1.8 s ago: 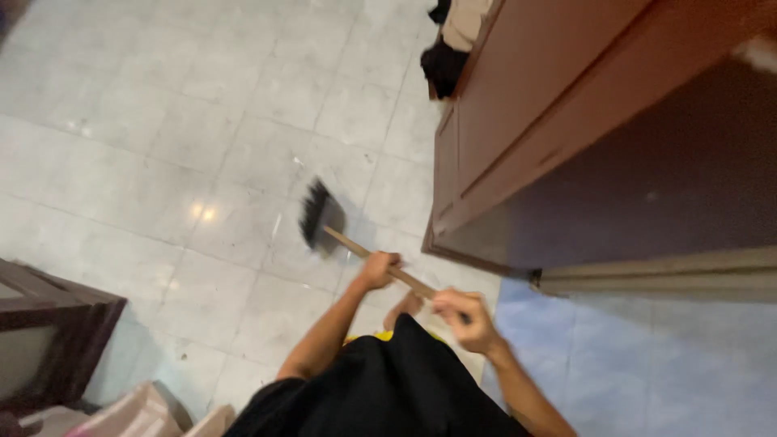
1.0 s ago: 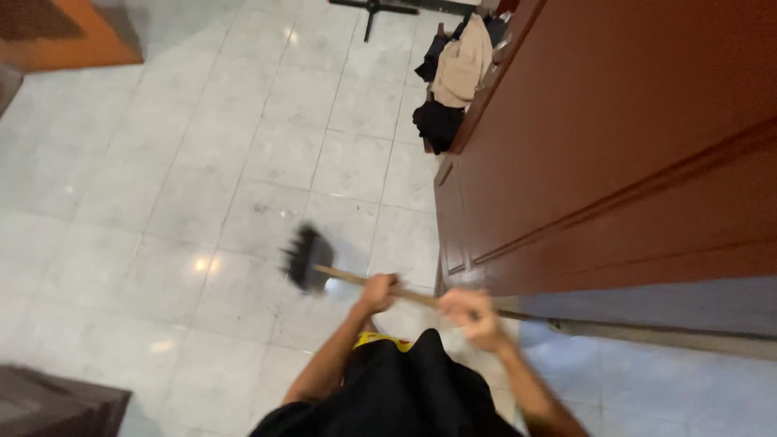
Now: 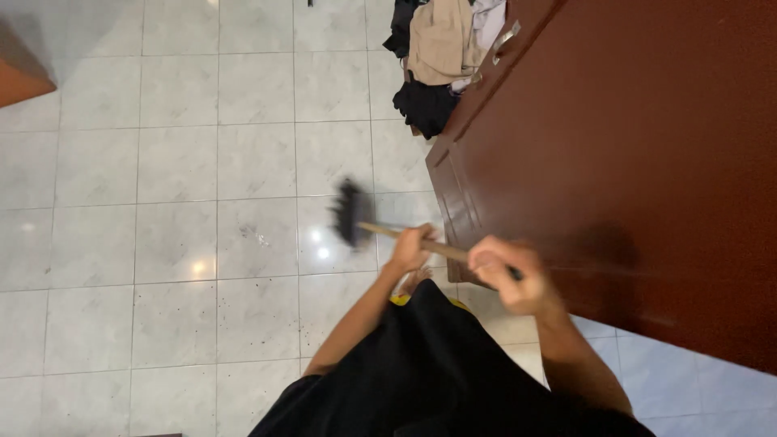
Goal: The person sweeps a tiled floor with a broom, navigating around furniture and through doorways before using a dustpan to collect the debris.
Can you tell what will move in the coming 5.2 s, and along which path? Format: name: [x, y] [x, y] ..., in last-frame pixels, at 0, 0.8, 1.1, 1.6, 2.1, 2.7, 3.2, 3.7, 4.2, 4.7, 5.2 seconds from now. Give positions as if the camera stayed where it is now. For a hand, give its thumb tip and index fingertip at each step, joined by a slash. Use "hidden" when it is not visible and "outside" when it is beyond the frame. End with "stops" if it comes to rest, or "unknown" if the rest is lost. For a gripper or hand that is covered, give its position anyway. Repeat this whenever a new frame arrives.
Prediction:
black-bristled broom with wooden handle: [388, 232] [381, 145] [418, 130] [442, 139] [447, 148] [343, 144] [366, 98] [327, 51] [359, 39] [283, 9] outside
left hand: [427, 246]/[432, 233] [417, 166]/[434, 155] [453, 156]/[483, 127] [488, 159]/[512, 131] [481, 178]/[508, 156] [385, 183]/[397, 169] [376, 131]/[372, 136] [369, 92]/[370, 85] [349, 65]/[346, 71] [328, 51]/[328, 47] [332, 20]/[333, 23]
right hand: [474, 264]/[464, 269] [494, 103]/[491, 79] [508, 90]/[540, 44] [535, 84]/[572, 46] [523, 117]/[507, 122] [418, 165]/[411, 169] [305, 139]/[299, 145] [382, 15]/[377, 21] [267, 62]/[272, 68] outside outside

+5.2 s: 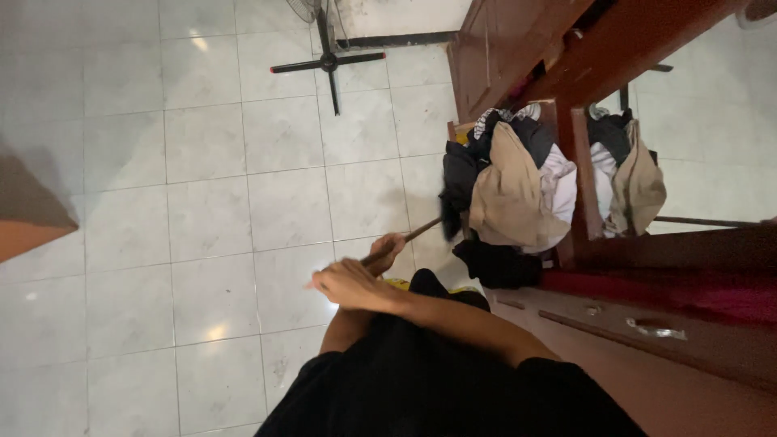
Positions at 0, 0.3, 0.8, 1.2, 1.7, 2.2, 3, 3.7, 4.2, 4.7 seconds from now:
black-bristled broom with wooden handle: [412, 234] [350, 224] [394, 133] [402, 144] [343, 123] [394, 46] outside [370, 16] [366, 26] [399, 24]
left hand: [404, 240]/[403, 239] [369, 243]/[366, 245] [414, 172]/[414, 166] [394, 171]/[390, 170] [379, 140]/[378, 138] [401, 88]/[384, 60] [470, 0]/outside [399, 62]/[392, 72] [389, 70]/[383, 77] [431, 69]/[427, 77]
right hand: [318, 278]/[316, 283] [344, 282]/[346, 282] [395, 135]/[387, 142] [328, 197]/[341, 200] [422, 91]/[420, 101] [334, 92]/[332, 99] outside [414, 22]/[426, 29] [376, 52]/[383, 65] [443, 20]/[452, 40]

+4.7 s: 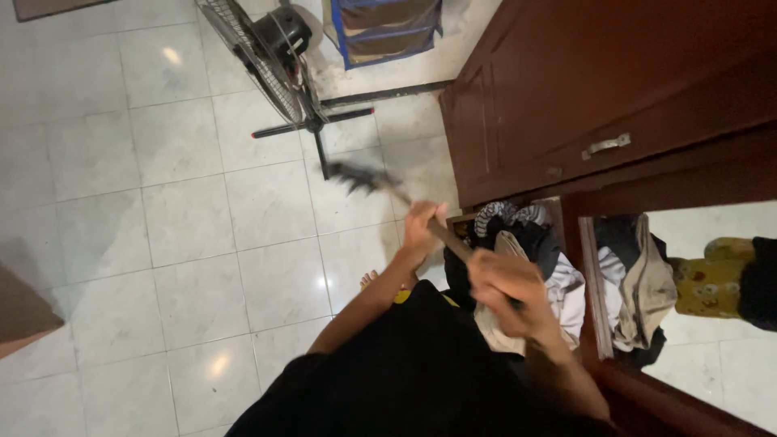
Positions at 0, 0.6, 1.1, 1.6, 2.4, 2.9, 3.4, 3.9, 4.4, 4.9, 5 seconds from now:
black-bristled broom with wooden handle: [404, 199] [357, 271] [434, 239] [366, 331] [326, 336] [345, 201] [199, 274] [215, 133] [128, 174] [106, 96] [55, 117]
left hand: [439, 210]/[435, 217] [409, 273]/[405, 277] [428, 268]/[430, 254] [405, 296]/[404, 291] [381, 307]/[371, 310] [378, 234]/[378, 218] [263, 234]/[264, 240] [244, 154]/[243, 146] [210, 157]/[208, 167] [172, 134]/[171, 131] [149, 151]/[147, 152]
right hand: [466, 283]/[476, 293] [437, 309]/[435, 315] [373, 325]/[375, 325] [469, 312]/[463, 312] [407, 355]/[401, 361] [314, 271]/[302, 275] [275, 242]/[277, 245] [156, 203]/[146, 214] [183, 128]/[180, 136] [21, 148]/[20, 156] [11, 152]/[15, 157]

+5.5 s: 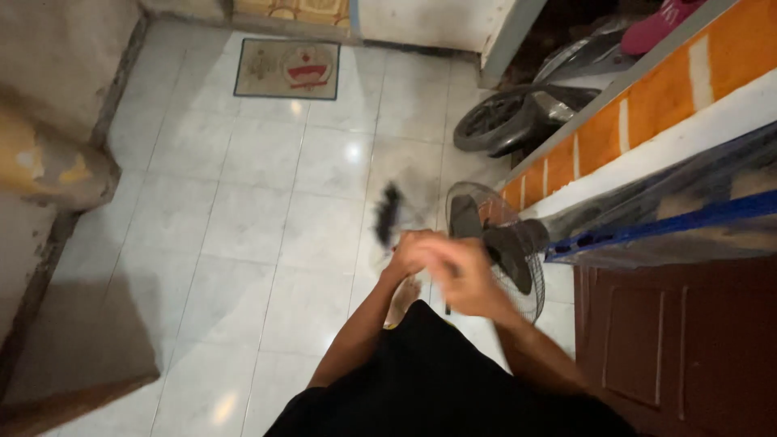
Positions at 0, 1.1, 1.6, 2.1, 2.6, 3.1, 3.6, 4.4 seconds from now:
black-bristled broom with wooden handle: [390, 228] [444, 122] [390, 108] [472, 107] [384, 102] [387, 77] [370, 75] [386, 32]
left hand: [423, 255]/[427, 242] [421, 177]/[435, 162] [421, 162]/[423, 161] [442, 125]/[453, 126] [390, 149]/[382, 156] [427, 119]/[423, 121] [397, 123]/[390, 128] [407, 90]/[401, 95]
right hand: [422, 257]/[407, 257] [384, 135]/[375, 119] [448, 104]/[439, 100] [404, 95]/[402, 88] [371, 88]/[368, 92] [439, 26]/[430, 24] [389, 50]/[384, 54] [403, 7]/[401, 11]

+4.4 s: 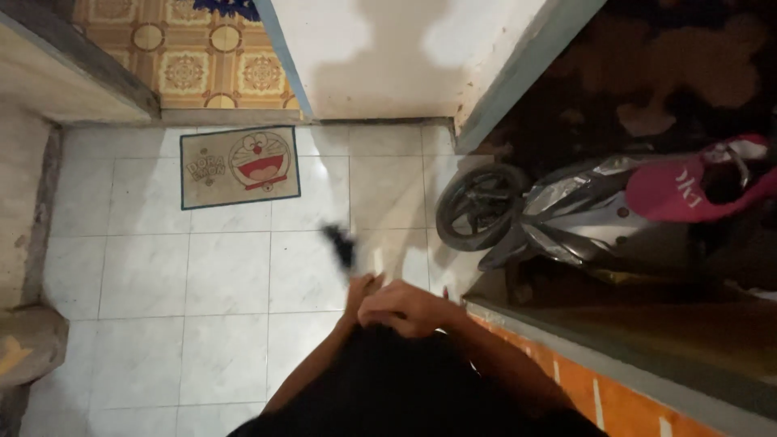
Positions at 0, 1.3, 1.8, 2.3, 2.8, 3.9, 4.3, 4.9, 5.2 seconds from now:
black-bristled broom with wooden handle: [347, 262] [283, 207] [323, 72] [258, 197] [180, 90] [186, 89] [187, 103] [176, 98] [80, 129]
beige Doraemon doormat: [240, 166] [240, 166] [240, 166] [240, 166] [240, 166] [240, 166] [240, 166] [233, 170] [170, 199]
left hand: [382, 284]/[376, 288] [331, 188]/[331, 193] [367, 103]/[360, 95] [293, 180]/[293, 178] [241, 81]/[229, 74] [147, 73]/[135, 84] [266, 184]/[268, 201] [235, 192]/[241, 196] [102, 199]/[115, 204]
right hand: [367, 321]/[365, 325] [361, 143]/[346, 138] [334, 86]/[329, 91] [289, 116]/[293, 122] [149, 42]/[147, 53] [180, 96]/[180, 95] [172, 105]/[176, 106] [165, 104]/[168, 106] [63, 137]/[68, 137]

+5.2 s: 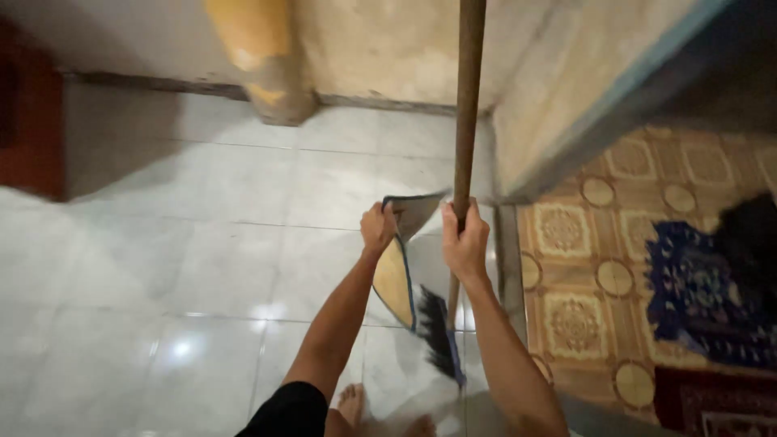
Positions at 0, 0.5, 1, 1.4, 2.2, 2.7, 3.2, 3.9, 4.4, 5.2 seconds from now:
black-bristled broom with wooden handle: [460, 225] [222, 114] [163, 130] [421, 240] [337, 353] [651, 392] [483, 385] [558, 279] outside outside
beige Doraemon doormat: [399, 249] [203, 133] [141, 306] [234, 274] [333, 219] [337, 238] [374, 233] [373, 226] [460, 225] [548, 232]
left hand: [390, 202]/[385, 210] [221, 161]/[211, 154] [121, 180]/[128, 182] [251, 219]/[251, 221] [278, 148]/[279, 160] [321, 155]/[321, 166] [316, 154]/[315, 162] [322, 153]/[320, 156] [466, 154]/[460, 167] [523, 207]/[518, 202]
right hand: [447, 207]/[449, 208] [193, 95]/[209, 97] [139, 123]/[151, 124] [439, 181]/[444, 206] [333, 336]/[339, 365] [673, 341]/[676, 359] [498, 407]/[496, 415] [542, 256]/[548, 281] outside outside

